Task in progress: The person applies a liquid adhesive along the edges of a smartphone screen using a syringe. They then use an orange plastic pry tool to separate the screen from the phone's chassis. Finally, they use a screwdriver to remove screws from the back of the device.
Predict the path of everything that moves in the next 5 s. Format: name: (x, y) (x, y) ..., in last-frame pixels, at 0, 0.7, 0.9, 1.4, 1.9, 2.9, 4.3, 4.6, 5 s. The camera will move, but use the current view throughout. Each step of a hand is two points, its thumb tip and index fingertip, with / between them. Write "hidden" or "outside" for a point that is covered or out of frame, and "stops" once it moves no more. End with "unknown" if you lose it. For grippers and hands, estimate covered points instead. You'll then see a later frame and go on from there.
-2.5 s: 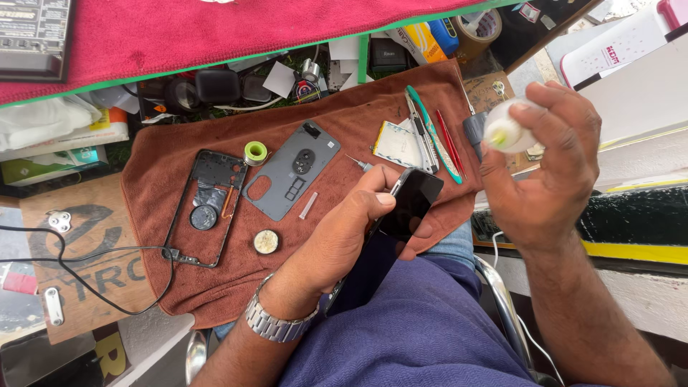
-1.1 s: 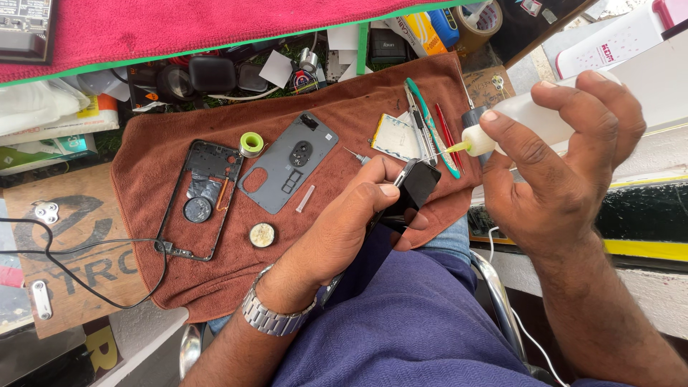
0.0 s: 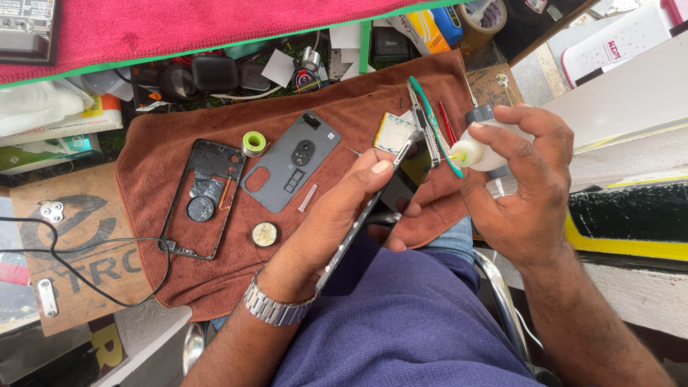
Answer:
black smartphone screen assembly: (374, 215) (376, 221) (375, 220) (375, 218) (368, 212) (364, 211) (367, 201) stops
translucent needle-tip squeeze bottle: (495, 145) (491, 145) (493, 143) (493, 141) (462, 156) (450, 164) (417, 199) (417, 193) (410, 204)
left hand: (378, 166)/(409, 162) (386, 170)/(414, 170) (382, 169)/(411, 170) (385, 167)/(412, 172) (368, 159)/(404, 160) (363, 160)/(393, 160) (360, 154)/(400, 172) (362, 156)/(403, 185) (356, 156)/(395, 176)
right hand: (469, 166)/(473, 135) (478, 167)/(459, 136) (480, 165)/(462, 135) (470, 163)/(471, 125) (441, 178)/(435, 142) (440, 187)/(420, 160) (411, 219)/(383, 203) (413, 217)/(386, 197) (405, 223)/(376, 210)

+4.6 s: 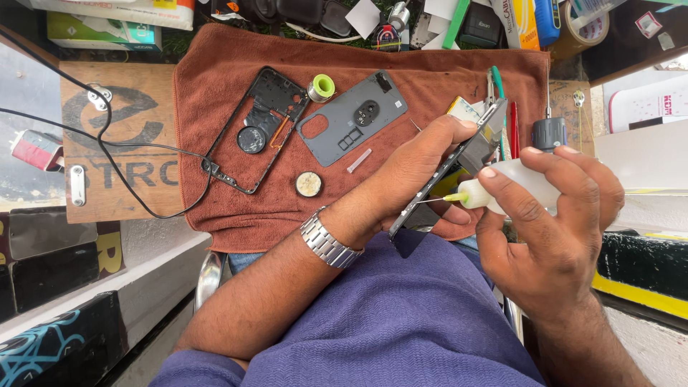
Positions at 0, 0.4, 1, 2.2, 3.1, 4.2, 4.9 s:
black smartphone screen assembly: (446, 177) (445, 176) (442, 174) (417, 149) (409, 139) (393, 129) (385, 115)
translucent needle-tip squeeze bottle: (514, 184) (504, 193) (495, 196) (490, 197) (501, 191) (508, 190) (492, 201)
left hand: (460, 127)/(484, 171) (456, 125)/(481, 158) (450, 124)/(480, 161) (408, 85)/(456, 109) (390, 81)/(434, 103) (366, 72)/(412, 92) (359, 64)/(426, 55)
right hand: (493, 207)/(482, 179) (482, 211)/(467, 189) (470, 216)/(459, 197) (467, 221)/(453, 197) (481, 216)/(463, 190) (485, 215)/(470, 187) (469, 224)/(462, 190)

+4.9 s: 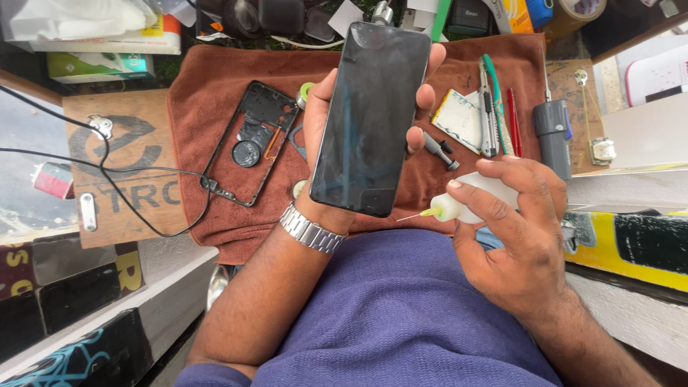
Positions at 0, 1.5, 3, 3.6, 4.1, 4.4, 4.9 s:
black smartphone screen assembly: (371, 118) (382, 126) (391, 132) (396, 141) (401, 148) (403, 152) (406, 158)
translucent needle-tip squeeze bottle: (486, 196) (492, 189) (505, 181) (523, 166) (534, 152) (543, 145) (555, 141)
left hand: (341, 70)/(406, 56) (349, 71)/(424, 56) (367, 74)/(438, 71) (383, 83)/(451, 84) (394, 91)/(465, 101) (400, 91)/(468, 105) (407, 97)/(474, 116)
right hand: (466, 220)/(454, 187) (476, 213)/(459, 186) (486, 206)/(468, 176) (502, 189)/(473, 173) (511, 178)/(486, 161) (520, 172)/(497, 151) (536, 167)/(515, 141)

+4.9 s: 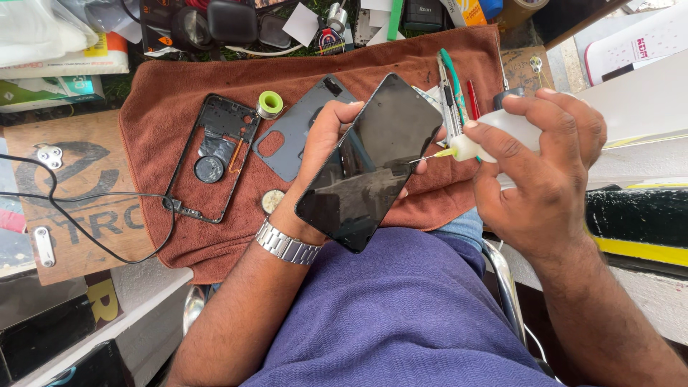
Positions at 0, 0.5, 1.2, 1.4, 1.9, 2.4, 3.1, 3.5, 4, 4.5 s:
black smartphone screen assembly: (369, 162) (363, 153) (372, 156) (373, 157) (373, 160) (377, 164) (377, 169) stops
translucent needle-tip squeeze bottle: (509, 131) (491, 154) (509, 140) (515, 136) (529, 127) (532, 126) (533, 126) (533, 129) (540, 130) (540, 130)
left hand: (362, 103)/(428, 115) (348, 97)/(419, 96) (352, 99)/(407, 114) (354, 99)/(415, 114) (359, 101)/(425, 123) (361, 105)/(418, 131) (365, 111)/(418, 138) (371, 116)/(416, 136) (365, 111)/(410, 131) (371, 116)/(411, 128)
right hand: (496, 159)/(471, 135) (471, 175)/(461, 142) (496, 165)/(486, 129) (500, 161)/(490, 125) (506, 149)/(507, 118) (505, 147)/(510, 116) (510, 146)/(513, 118) (509, 150)/(512, 120) (525, 153)/(522, 122) (523, 155)/(519, 124)

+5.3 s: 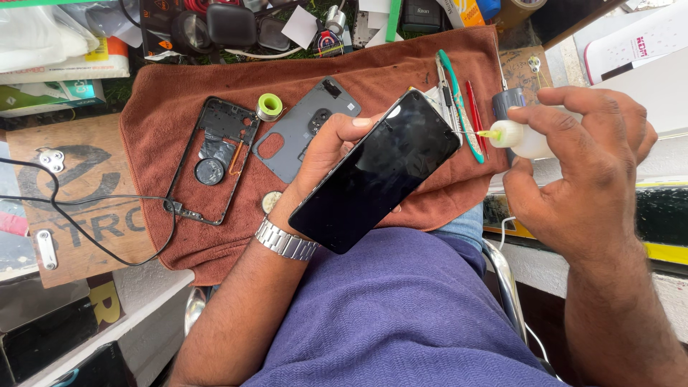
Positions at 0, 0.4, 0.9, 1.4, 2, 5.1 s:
black smartphone screen assembly: (374, 171) (372, 171) (368, 164) (363, 153) (363, 154) (356, 148)
translucent needle-tip squeeze bottle: (540, 133) (540, 134) (524, 144) (530, 112) (559, 94) hidden
left hand: (368, 119)/(410, 124) (367, 122)/(413, 118) (353, 105)/(417, 132) (346, 93)/(398, 109) (345, 97)/(391, 123) (336, 93)/(379, 109)
right hand: (526, 161)/(517, 126) (527, 161)/(515, 124) (510, 163)/(505, 128) (525, 118)/(561, 84) (556, 98)/(600, 80) unknown

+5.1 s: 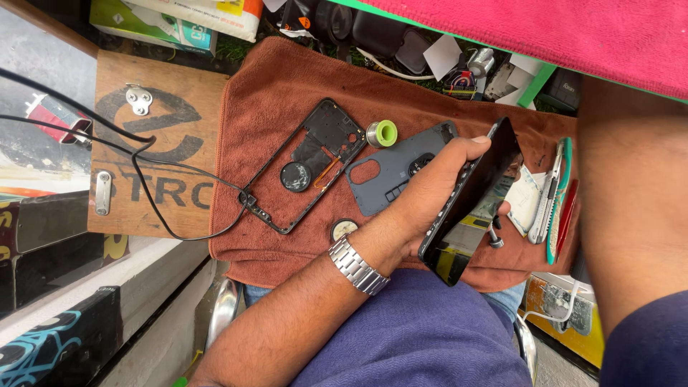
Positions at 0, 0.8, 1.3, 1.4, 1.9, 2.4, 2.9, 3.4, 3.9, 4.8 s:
black smartphone screen assembly: (471, 202) (475, 199) (461, 207) (450, 215) (428, 195) (421, 209) (422, 242) (416, 227) (410, 213) (412, 217)
left hand: (481, 140)/(513, 172) (484, 136)/(523, 170) (459, 147)/(508, 162) (443, 161)/(498, 164) (426, 134)/(479, 162) (423, 151)/(466, 174) (427, 182)/(476, 197) (415, 163)/(472, 185) (409, 151)/(463, 166) (408, 157)/(459, 164)

